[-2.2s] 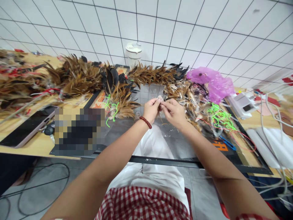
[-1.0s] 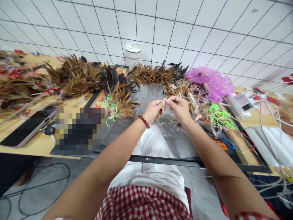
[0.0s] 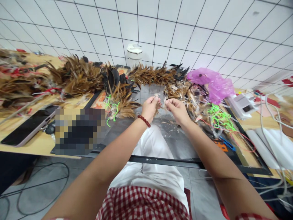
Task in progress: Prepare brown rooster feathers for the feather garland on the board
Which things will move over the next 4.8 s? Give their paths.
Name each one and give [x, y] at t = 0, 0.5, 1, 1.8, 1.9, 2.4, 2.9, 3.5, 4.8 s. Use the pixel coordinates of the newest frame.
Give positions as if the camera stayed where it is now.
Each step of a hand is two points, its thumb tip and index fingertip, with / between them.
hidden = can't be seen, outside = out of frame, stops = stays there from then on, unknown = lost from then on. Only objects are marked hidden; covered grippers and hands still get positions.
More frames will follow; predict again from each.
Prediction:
small bunch of brown feathers: [157, 103] [162, 105] [161, 105] [168, 110] [169, 110] [156, 101] [158, 106] [160, 108] [168, 105]
left hand: [160, 95]/[160, 101] [164, 102]/[165, 106] [163, 99]/[163, 105] [174, 106]/[168, 112] [174, 106]/[169, 111] [159, 94]/[158, 101] [161, 98]/[160, 102] [165, 97]/[163, 104] [170, 104]/[168, 110]
right hand: [166, 102]/[166, 105] [164, 105]/[164, 107] [163, 106]/[162, 108] [171, 107]/[170, 105] [171, 106]/[171, 105] [168, 108]/[166, 107] [168, 104]/[166, 105] [171, 99]/[171, 100] [178, 96]/[177, 100]

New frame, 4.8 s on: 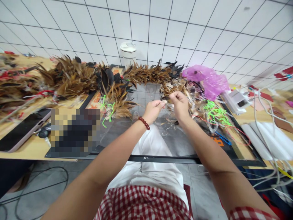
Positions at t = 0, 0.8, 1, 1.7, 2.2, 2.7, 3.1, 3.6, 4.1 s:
small bunch of brown feathers: [163, 103] [164, 103] [161, 103] [160, 111] [162, 110] [151, 102] [150, 101] [157, 105] [152, 103]
left hand: [165, 102]/[164, 108] [164, 103]/[164, 108] [162, 103]/[162, 108] [166, 100]/[164, 107] [168, 103]/[166, 107] [153, 91]/[154, 96] [152, 92]/[152, 96] [159, 97]/[159, 100] [154, 93]/[154, 97]
right hand: [173, 94]/[172, 98] [172, 94]/[173, 99] [174, 91]/[178, 99] [166, 100]/[163, 98] [165, 99]/[167, 102] [170, 102]/[170, 102] [167, 101]/[166, 103] [159, 100]/[161, 102] [161, 102]/[162, 103]

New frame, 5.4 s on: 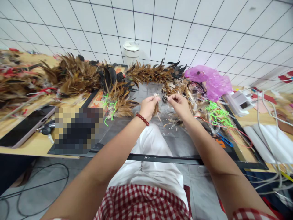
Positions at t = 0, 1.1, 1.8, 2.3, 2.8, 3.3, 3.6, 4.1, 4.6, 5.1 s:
small bunch of brown feathers: [156, 106] [160, 106] [163, 110] [144, 95] [150, 101] [157, 107] [159, 109] [160, 108] [161, 104] [159, 101]
left hand: [160, 98]/[160, 100] [166, 99]/[162, 104] [171, 102]/[169, 107] [145, 84]/[145, 90] [152, 93]/[152, 96] [158, 97]/[158, 99] [162, 100]/[161, 102] [162, 101]/[163, 104] [163, 101]/[163, 106] [161, 99]/[160, 105]
right hand: [167, 98]/[169, 101] [163, 100]/[167, 95] [167, 99]/[168, 102] [161, 109]/[161, 106] [168, 101]/[165, 101] [162, 102]/[162, 102] [161, 105]/[158, 102] [167, 100]/[166, 101] [163, 100]/[164, 102] [161, 102]/[162, 104]

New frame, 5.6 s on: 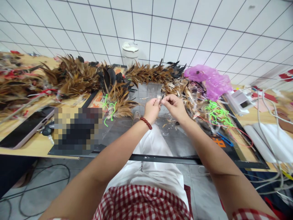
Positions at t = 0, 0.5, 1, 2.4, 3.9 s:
small bunch of brown feathers: [159, 101] [162, 101] [163, 109] [159, 108] [161, 111]
left hand: [161, 99]/[160, 105] [163, 100]/[164, 104] [169, 100]/[168, 106] [162, 99]/[162, 103] [166, 102]/[165, 107]
right hand: [162, 101]/[163, 104] [166, 97]/[166, 97] [167, 99]/[167, 102] [170, 99]/[169, 97] [218, 112]/[213, 110]

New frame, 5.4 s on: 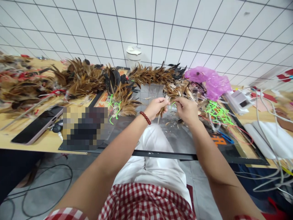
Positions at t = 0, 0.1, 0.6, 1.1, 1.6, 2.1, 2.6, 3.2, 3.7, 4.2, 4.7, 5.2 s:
small bunch of brown feathers: [163, 108] [164, 111] [160, 107] [165, 106] [167, 109] [169, 111] [167, 109] [170, 107] [164, 109] [164, 109] [168, 110] [170, 109]
neon green tie: [174, 103] [174, 104] [168, 103] [169, 106] [171, 108] [172, 111] [167, 107] [171, 102] [170, 105] [164, 99] [167, 100] [170, 104]
left hand: [171, 101]/[169, 105] [173, 105]/[171, 108] [166, 97]/[164, 101] [171, 103]/[168, 108] [172, 105]/[170, 110] [169, 113]/[168, 117] [166, 109]/[165, 112] [173, 103]/[172, 110] [169, 99]/[169, 104] [171, 100]/[169, 103] [173, 103]/[169, 110] [172, 108]/[170, 114]
right hand: [177, 103]/[173, 101] [178, 103]/[174, 101] [210, 107]/[210, 102] [171, 103]/[169, 99] [171, 103]/[170, 102] [175, 106]/[173, 108] [169, 111]/[170, 114] [179, 99]/[179, 101] [174, 104]/[174, 104] [174, 103]/[175, 106] stops

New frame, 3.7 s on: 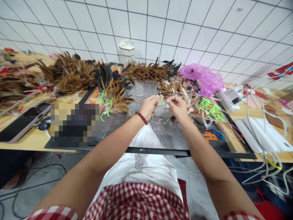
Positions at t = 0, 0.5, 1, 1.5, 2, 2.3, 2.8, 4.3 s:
small bunch of brown feathers: [156, 106] [156, 106] [160, 107] [162, 106] [164, 106] [164, 105] stops
neon green tie: [162, 101] [155, 95] [159, 96] [162, 101] [164, 102] [163, 99] [163, 100] [163, 102]
left hand: [161, 96]/[161, 101] [163, 97]/[161, 100] [165, 100]/[161, 107] [164, 105]/[162, 111] [165, 104]/[163, 111] [163, 100]/[163, 109] [166, 102]/[165, 104] [162, 99]/[164, 100]

